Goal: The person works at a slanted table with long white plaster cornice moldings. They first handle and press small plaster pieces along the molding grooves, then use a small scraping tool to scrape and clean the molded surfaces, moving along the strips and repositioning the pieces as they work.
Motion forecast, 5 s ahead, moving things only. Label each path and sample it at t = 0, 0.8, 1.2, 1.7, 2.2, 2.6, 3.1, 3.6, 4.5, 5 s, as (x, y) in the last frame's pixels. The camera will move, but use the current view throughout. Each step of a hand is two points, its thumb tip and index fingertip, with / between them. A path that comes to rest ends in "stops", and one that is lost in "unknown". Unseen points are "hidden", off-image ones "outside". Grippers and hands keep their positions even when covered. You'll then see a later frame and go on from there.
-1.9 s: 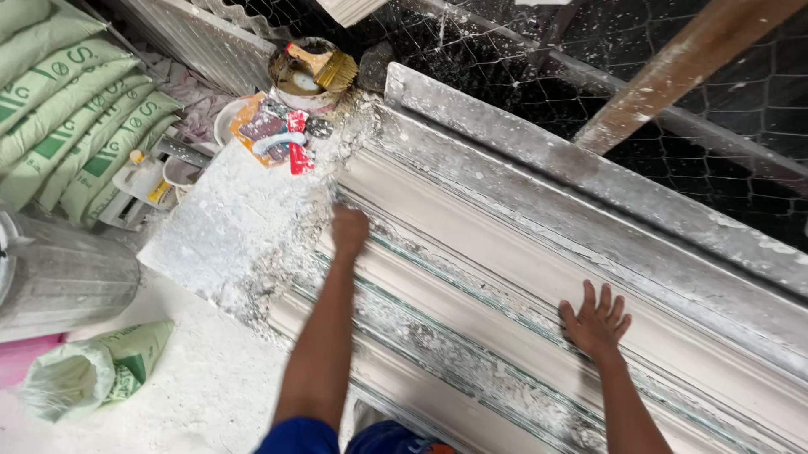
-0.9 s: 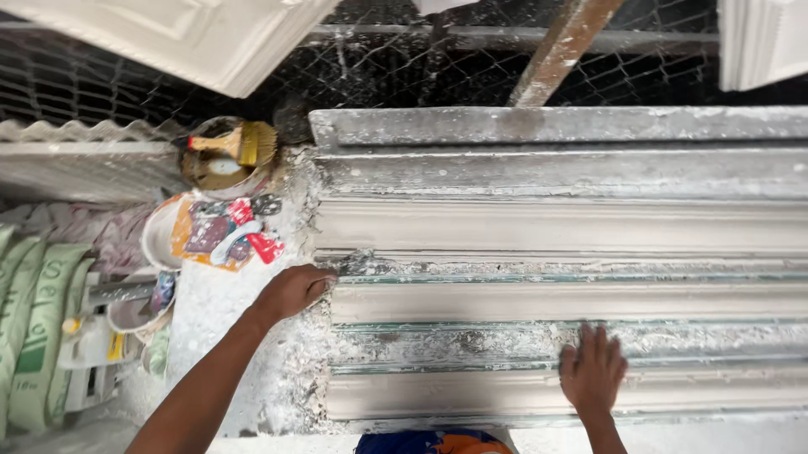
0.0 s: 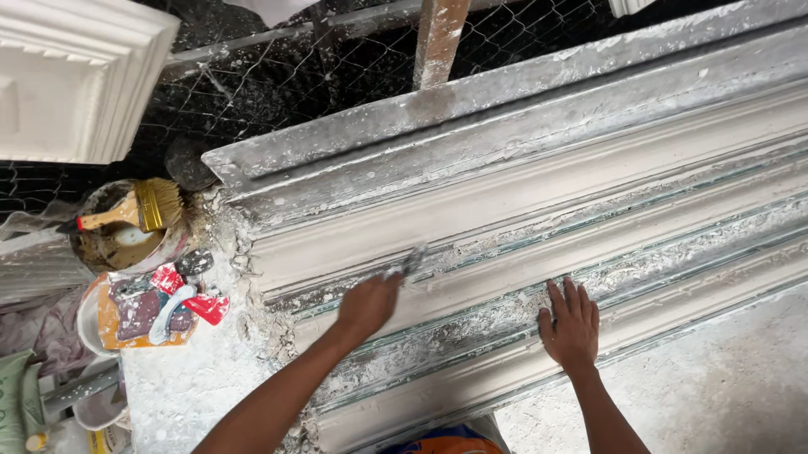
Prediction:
small metal putty scraper: (404, 267) (518, 233) (454, 250) (458, 244) (470, 243) (527, 225) (613, 202) (630, 195) (600, 200) (646, 186)
left hand: (396, 284)/(403, 276) (505, 247)/(511, 246) (450, 264)/(451, 261) (449, 269)/(453, 252) (464, 267)/(466, 255) (521, 246)/(519, 242) (600, 219)/(603, 214) (620, 216)/(621, 209) (601, 214)/(594, 207) (640, 203)/(638, 194)
right hand: (544, 310)/(551, 282) (541, 311)/(550, 283) (534, 314)/(546, 287) (651, 273)/(660, 253) (663, 260)/(669, 235) (667, 261)/(672, 236) (668, 263)/(674, 239) (663, 262)/(668, 241) (779, 223)/(783, 202) (788, 223)/(792, 204)

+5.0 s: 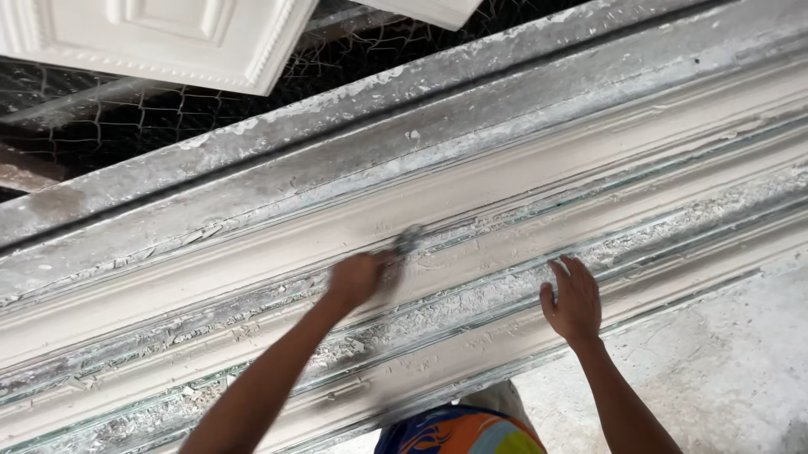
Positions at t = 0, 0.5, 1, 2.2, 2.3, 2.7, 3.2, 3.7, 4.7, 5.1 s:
small metal putty scraper: (399, 247) (526, 206) (456, 229) (543, 200) (570, 195) (584, 186) (634, 170) (610, 181) (648, 170) (652, 168)
left hand: (387, 267)/(394, 255) (507, 229)/(514, 218) (448, 249)/(454, 236) (530, 213)/(523, 215) (552, 203)/(552, 201) (571, 204)/(576, 191) (619, 188)/(627, 177) (595, 200)/(598, 189) (630, 186)/(636, 179) (639, 186)/(640, 180)
right hand: (547, 284)/(553, 263) (550, 285)/(552, 264) (686, 233)/(687, 214) (686, 236)/(693, 214) (682, 236)/(689, 213) (775, 210)/(780, 188) (776, 199)/(780, 178) (780, 198)/(785, 176) (755, 166)/(759, 145) (745, 158)/(748, 142)

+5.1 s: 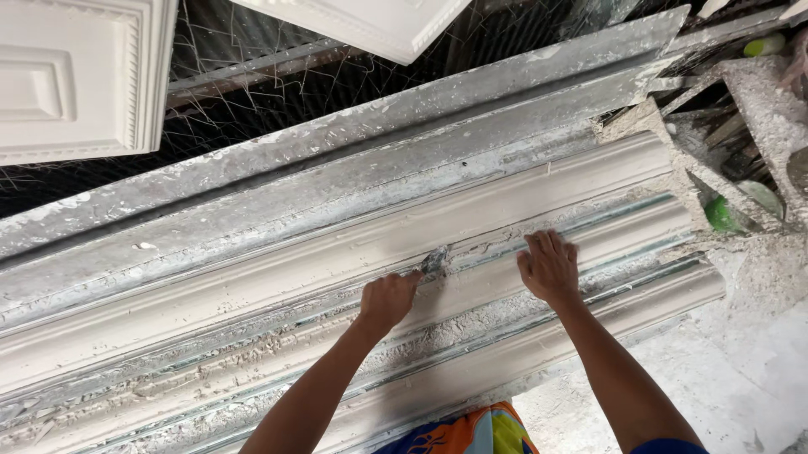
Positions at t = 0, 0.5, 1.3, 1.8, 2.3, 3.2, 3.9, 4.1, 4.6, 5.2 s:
small metal putty scraper: (429, 265) (485, 256) (489, 248) (479, 250) (474, 236) (481, 238) (631, 191) (613, 199) (539, 220) (320, 441)
long white plaster cornice strip: (353, 252) (363, 249) (363, 247) (354, 248) (356, 244) (383, 238) stops
left hand: (412, 285)/(420, 276) (468, 282)/(476, 270) (471, 273)/(474, 262) (473, 272)/(476, 266) (469, 265)/(468, 254) (472, 259)/(478, 249) (624, 212)/(619, 208) (616, 221)/(613, 216) (532, 255)/(537, 237) outside/(325, 453)
right hand: (523, 255)/(531, 237) (557, 289)/(562, 262) (554, 298)/(560, 271) (643, 159)/(658, 147) (629, 144)/(635, 164) (657, 206)/(660, 193) (664, 207)/(657, 199) (661, 209)/(654, 202) (628, 209)/(624, 189) (427, 268)/(423, 244)

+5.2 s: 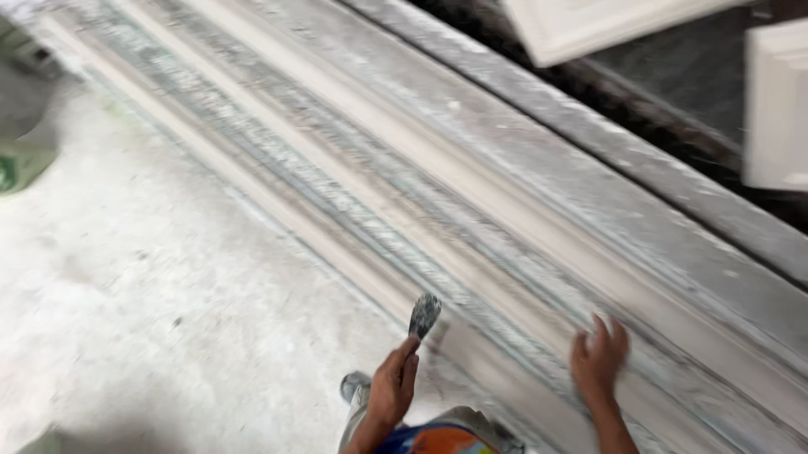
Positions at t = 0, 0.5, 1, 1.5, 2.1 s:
small metal putty scraper: (420, 323) (219, 276) (147, 160) (173, 92) (218, 4)
left hand: (413, 352)/(414, 333) (228, 303)/(220, 294) (162, 174)/(158, 178) (150, 75)/(156, 88) (201, 7)/outside
right hand: (579, 328)/(597, 311) (327, 258)/(337, 268) (159, 192)/(150, 155) (164, 103)/(182, 93) (215, 15)/(227, 9)

